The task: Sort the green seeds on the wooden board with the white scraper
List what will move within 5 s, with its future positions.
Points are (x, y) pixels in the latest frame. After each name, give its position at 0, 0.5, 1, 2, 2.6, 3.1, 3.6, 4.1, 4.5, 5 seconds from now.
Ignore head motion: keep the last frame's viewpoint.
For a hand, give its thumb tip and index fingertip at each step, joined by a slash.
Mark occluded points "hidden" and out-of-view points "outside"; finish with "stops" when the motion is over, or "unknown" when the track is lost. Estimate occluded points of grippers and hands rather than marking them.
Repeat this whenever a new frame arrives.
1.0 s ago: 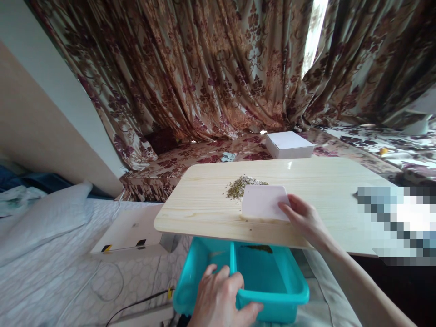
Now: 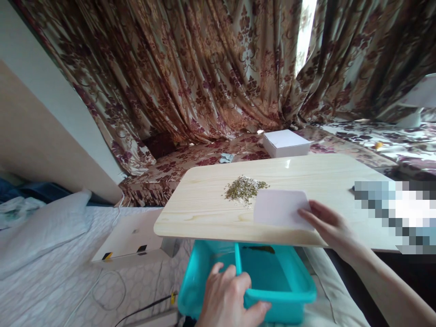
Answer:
white plastic scraper: (281, 208) (287, 190) (282, 193) (281, 196) (283, 195) (282, 196) (280, 198) (282, 197) (279, 197) (278, 200)
teal divided plastic bin: (245, 282) (259, 280) (258, 281) (258, 282) (258, 282) (257, 283) (257, 282) (256, 278) (252, 278) (249, 280)
left hand: (262, 303)/(252, 296) (276, 312)/(264, 297) (275, 310)/(262, 297) (274, 310)/(262, 298) (273, 310)/(262, 298) (273, 309)/(263, 298) (273, 309)/(263, 298) (269, 307)/(258, 293) (257, 307)/(253, 296) (263, 309)/(254, 296)
right hand: (297, 210)/(298, 210) (301, 193)/(300, 194) (297, 196)/(296, 197) (297, 197)/(295, 198) (298, 197)/(298, 199) (297, 197)/(295, 197) (295, 198)/(295, 199) (296, 197)/(295, 198) (294, 197)/(293, 197) (292, 199)/(290, 199)

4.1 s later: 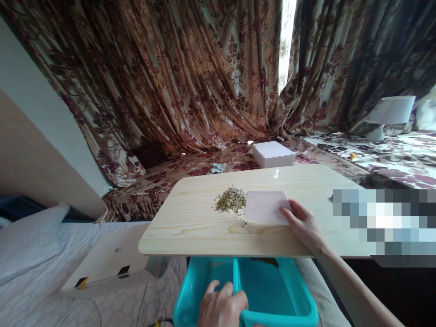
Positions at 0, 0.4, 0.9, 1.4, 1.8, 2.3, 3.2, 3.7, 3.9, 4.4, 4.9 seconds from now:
white plastic scraper: (267, 207) (265, 207) (264, 210) (267, 212) (264, 214) (261, 216) (269, 231) (245, 218) (242, 231) (269, 205) (269, 211)
teal divided plastic bin: (244, 294) (240, 296) (237, 298) (236, 299) (242, 298) (240, 299) (238, 299) (219, 301) (219, 300) (252, 300) (266, 303)
left hand: (256, 326)/(246, 312) outside/(241, 316) outside/(242, 316) (252, 325)/(243, 316) outside/(248, 315) (256, 326)/(246, 315) (251, 326)/(239, 321) (231, 320)/(223, 317) (232, 318)/(223, 317) outside/(256, 318) outside/(270, 315)
right hand: (280, 207)/(279, 207) (278, 207)/(277, 207) (276, 209)/(275, 209) (280, 209)/(277, 207) (277, 211)/(274, 208) (272, 212)/(270, 209) (283, 234)/(282, 231) (256, 219)/(258, 221) (256, 229)/(261, 232) (283, 208)/(284, 210) (283, 215)/(286, 219)

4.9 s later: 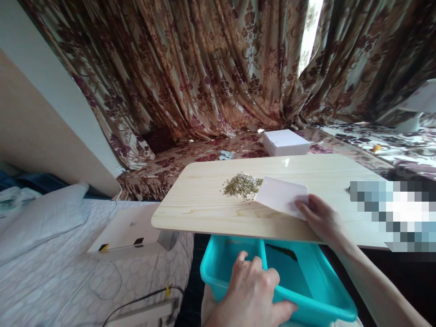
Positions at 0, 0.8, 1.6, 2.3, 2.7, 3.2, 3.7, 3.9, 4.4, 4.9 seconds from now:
white plastic scraper: (281, 197) (276, 216) (275, 203) (271, 207) (276, 190) (275, 189) (274, 191) (273, 192) stops
teal divided plastic bin: (272, 279) (272, 280) (272, 279) (272, 279) (265, 278) (265, 275) (240, 271) stops
left hand: (295, 307)/(276, 290) (295, 307)/(274, 287) (294, 307)/(274, 288) (292, 308)/(271, 288) (279, 309)/(264, 290) (282, 294)/(269, 283) (252, 283)/(246, 283) (250, 283)/(243, 285) (247, 288)/(243, 284) (248, 290)/(242, 287)
right hand: (296, 201)/(299, 206) (291, 220)/(292, 221) (288, 208)/(289, 210) (286, 211)/(286, 210) (290, 191)/(290, 194) (289, 191)/(289, 193) (288, 192)/(287, 194) (288, 192)/(286, 194) (286, 193)/(286, 195) (284, 194)/(284, 196)

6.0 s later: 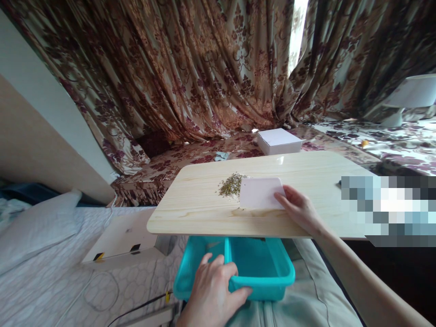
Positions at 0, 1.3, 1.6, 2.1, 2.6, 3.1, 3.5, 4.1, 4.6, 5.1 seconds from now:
white plastic scraper: (262, 193) (262, 195) (261, 195) (261, 193) (255, 199) (254, 207) (273, 181) (269, 185) (264, 189) (265, 194)
left hand: (245, 288)/(237, 284) (244, 289)/(238, 285) (244, 287)/(238, 284) (243, 288)/(237, 285) (238, 282)/(232, 285) (235, 280)/(228, 286) (246, 286)/(239, 287) stops
right hand: (274, 193)/(272, 192) (275, 194)/(271, 191) (274, 194)/(271, 191) (273, 192)/(272, 192) (267, 197)/(270, 200) (266, 206)/(267, 208) (283, 184)/(284, 183) (282, 186)/(281, 187) (276, 188)/(277, 190) (277, 192)/(277, 193)

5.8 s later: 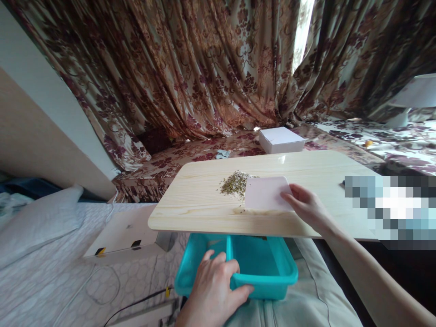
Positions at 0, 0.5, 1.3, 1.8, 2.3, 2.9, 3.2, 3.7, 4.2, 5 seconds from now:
white plastic scraper: (267, 194) (263, 190) (266, 199) (256, 213) (265, 192) (276, 188) (279, 187) (273, 197) (272, 204) (265, 205)
teal divided plastic bin: (236, 267) (236, 267) (221, 272) (223, 269) (235, 269) (245, 269) (262, 271) (271, 274) stops
left hand: (247, 285)/(240, 284) (247, 285)/(239, 283) (234, 284)/(224, 287) (237, 279)/(225, 284) (249, 285)/(238, 284) (262, 289)/(252, 282) (281, 295)/(270, 280) (289, 297)/(274, 282) stops
right hand: (280, 193)/(280, 193) (276, 190)/(276, 192) (277, 199)/(280, 202) (270, 210)/(271, 212) (277, 195)/(277, 194) (289, 191)/(290, 193) (293, 190)/(296, 193) (287, 198)/(295, 205) (286, 206)/(288, 208) (278, 206)/(283, 212)

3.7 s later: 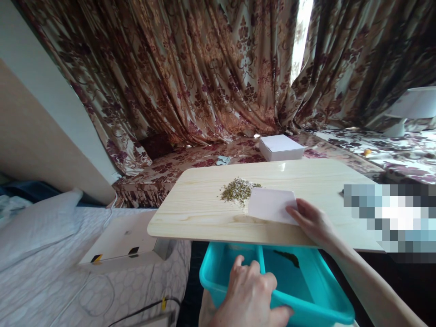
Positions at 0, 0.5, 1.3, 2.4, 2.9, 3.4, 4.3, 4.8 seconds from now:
white plastic scraper: (272, 205) (271, 213) (265, 213) (263, 213) (265, 191) (264, 192) stops
teal divided plastic bin: (271, 285) (271, 284) (270, 284) (266, 268) (249, 274) (230, 281) (237, 285) (238, 285)
left hand: (290, 310)/(274, 295) (290, 308)/(275, 294) (290, 310)/(273, 295) (267, 287)/(268, 287) unknown
right hand: (286, 207)/(294, 214) (285, 215)/(287, 216) (277, 215)/(282, 220) (278, 214)/(278, 215) (277, 191)/(276, 192) (276, 193)/(276, 194) (279, 195)/(281, 198) (274, 194)/(273, 196)

